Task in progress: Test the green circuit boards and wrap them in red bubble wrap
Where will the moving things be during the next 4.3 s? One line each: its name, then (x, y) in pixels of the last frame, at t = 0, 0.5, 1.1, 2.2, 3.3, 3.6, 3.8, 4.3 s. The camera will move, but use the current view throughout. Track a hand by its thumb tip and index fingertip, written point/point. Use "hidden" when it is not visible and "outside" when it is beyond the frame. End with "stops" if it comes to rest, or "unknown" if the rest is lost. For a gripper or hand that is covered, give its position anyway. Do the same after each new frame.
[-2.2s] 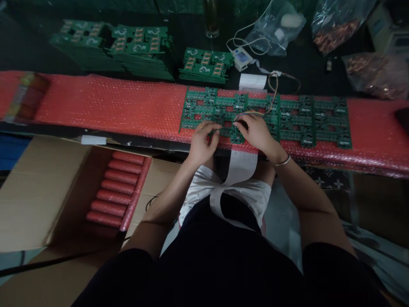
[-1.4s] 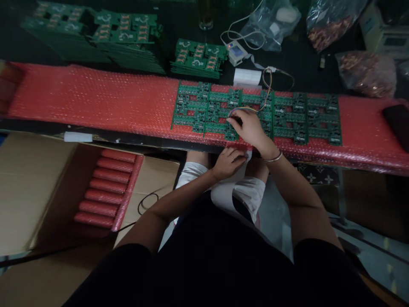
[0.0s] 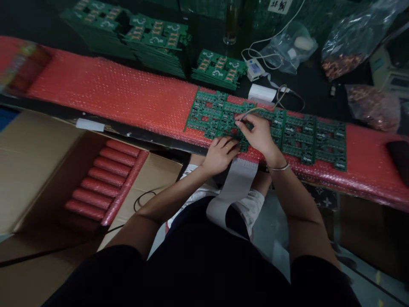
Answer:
white test cable with plug: (247, 113) (236, 107) (235, 105) (253, 109) (239, 83) (226, 79) (223, 81) (222, 79)
left hand: (238, 154)/(241, 151) (240, 154)/(240, 149) (253, 173)/(254, 171) (230, 114)/(230, 116) (220, 126)/(216, 106) (214, 135)/(209, 113) (214, 135)/(210, 114) (229, 170)/(234, 166)
right hand: (237, 121)/(234, 123) (231, 123)/(227, 125) (229, 123)/(229, 123) (244, 119)/(242, 118) (228, 88)/(231, 87) (213, 87)/(218, 92) (211, 89)/(216, 94) (211, 91)/(215, 93)

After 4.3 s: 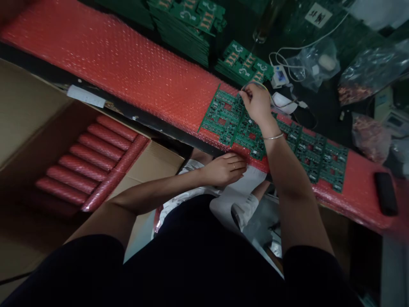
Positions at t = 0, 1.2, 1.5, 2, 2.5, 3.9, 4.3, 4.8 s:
white test cable with plug: (251, 82) (252, 82) (252, 83) (251, 82) (251, 84) (253, 84) (262, 86) (241, 115)
left hand: (242, 176)/(247, 173) (239, 184)/(248, 175) (240, 178)/(247, 171) (240, 174)/(244, 169) (243, 173)/(246, 168) (232, 104)/(236, 103) (226, 110)/(239, 107) (211, 113)/(219, 107)
right hand: (236, 91)/(239, 94) (238, 90)/(240, 94) (237, 91)/(239, 94) (237, 91)/(239, 94) (238, 89)/(238, 93) (239, 92)/(238, 96) (247, 93)/(247, 99) (229, 122)/(231, 125)

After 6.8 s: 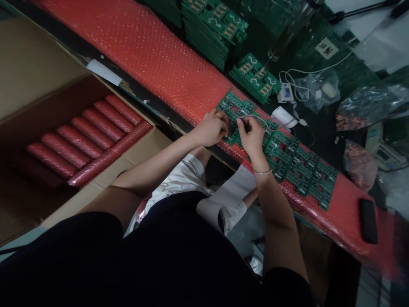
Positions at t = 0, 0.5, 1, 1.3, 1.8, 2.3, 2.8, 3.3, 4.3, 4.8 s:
white test cable with plug: (250, 116) (251, 115) (240, 102) (238, 101) (235, 101) (236, 100) (235, 101) (255, 105) (252, 106) (278, 95)
left hand: (225, 133)/(226, 137) (229, 140)/(230, 135) (227, 145)/(230, 141) (227, 146)/(230, 141) (232, 155)/(235, 151) (243, 174)/(243, 174) (243, 170)/(243, 172) (224, 102)/(224, 103) (229, 118)/(228, 108) (264, 128)/(266, 113)
right hand: (238, 119)/(239, 124) (240, 118)/(239, 122) (227, 110)/(225, 111) (226, 112)/(222, 113) (225, 112)/(225, 111) (224, 111)/(225, 111) (225, 111)/(226, 110) (243, 110)/(243, 110) (243, 111)/(243, 111) (287, 89)/(287, 98)

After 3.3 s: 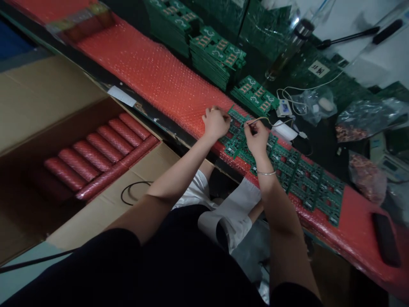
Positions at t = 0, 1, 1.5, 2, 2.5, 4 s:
white test cable with plug: (256, 119) (253, 121) (277, 111) (268, 119) stops
green circuit board: (330, 198) (330, 198) (330, 198) (328, 187) (320, 183) (343, 199)
red bubble wrap sheet: (192, 104) (192, 104) (192, 104) (192, 104) (260, 158) (276, 161)
black smartphone: (385, 239) (385, 239) (385, 239) (406, 233) outside outside
left hand: (227, 118)/(227, 119) (232, 133)/(231, 123) (265, 142)/(266, 127) (345, 214)/(339, 211) (356, 213)/(352, 213) (346, 217)/(350, 194)
right hand: (245, 125)/(245, 125) (245, 126)/(245, 126) (285, 106)/(286, 113) (380, 225)/(394, 229) outside outside/(398, 228)

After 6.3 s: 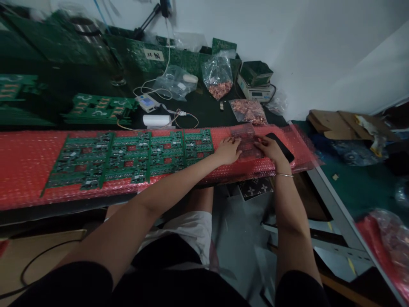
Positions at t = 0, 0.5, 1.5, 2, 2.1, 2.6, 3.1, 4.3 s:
green circuit board: (127, 158) (127, 158) (127, 158) (127, 158) (127, 158) (127, 158) (127, 158) (123, 169)
green circuit board: (166, 153) (166, 153) (166, 153) (166, 153) (166, 153) (166, 153) (186, 159) (180, 155)
green circuit board: (199, 147) (201, 157) (226, 151) (220, 151) (219, 151) (222, 150) (215, 146) hidden
red bubble wrap sheet: (153, 159) (151, 162) (151, 163) (133, 164) (132, 164) (130, 165) (125, 166) (66, 170)
left hand: (241, 151)/(240, 139) (203, 158)/(203, 151) (226, 152)/(225, 148) (208, 138)/(210, 134) (207, 142)/(205, 137) (203, 161)/(207, 152) (201, 172)/(198, 145) (143, 181)/(147, 156)
right hand: (254, 142)/(253, 137) (256, 150)/(255, 144) (252, 142)/(258, 128) (209, 158)/(215, 149) (212, 155)/(216, 151) (227, 152)/(227, 140) (223, 151)/(219, 137) (187, 160)/(192, 141)

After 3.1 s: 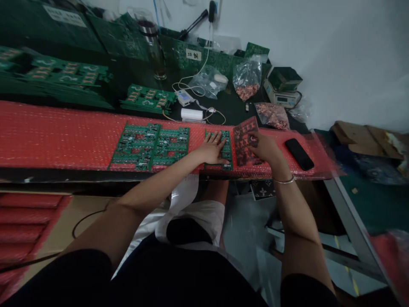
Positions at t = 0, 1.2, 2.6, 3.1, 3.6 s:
green circuit board: (135, 146) (135, 146) (135, 146) (139, 153) (143, 149)
green circuit board: (171, 147) (169, 150) (182, 149) hidden hidden
red bubble wrap sheet: (166, 148) (124, 145) (99, 146) (84, 146) (66, 145)
left hand: (227, 164)/(225, 140) (180, 163)/(184, 143) (167, 165)/(173, 153) (135, 171)/(139, 138) (141, 167)/(147, 137)
right hand: (249, 147)/(246, 135) (218, 151)/(222, 135) (181, 149)/(194, 128) (180, 145)/(181, 132) (144, 140)/(156, 136)

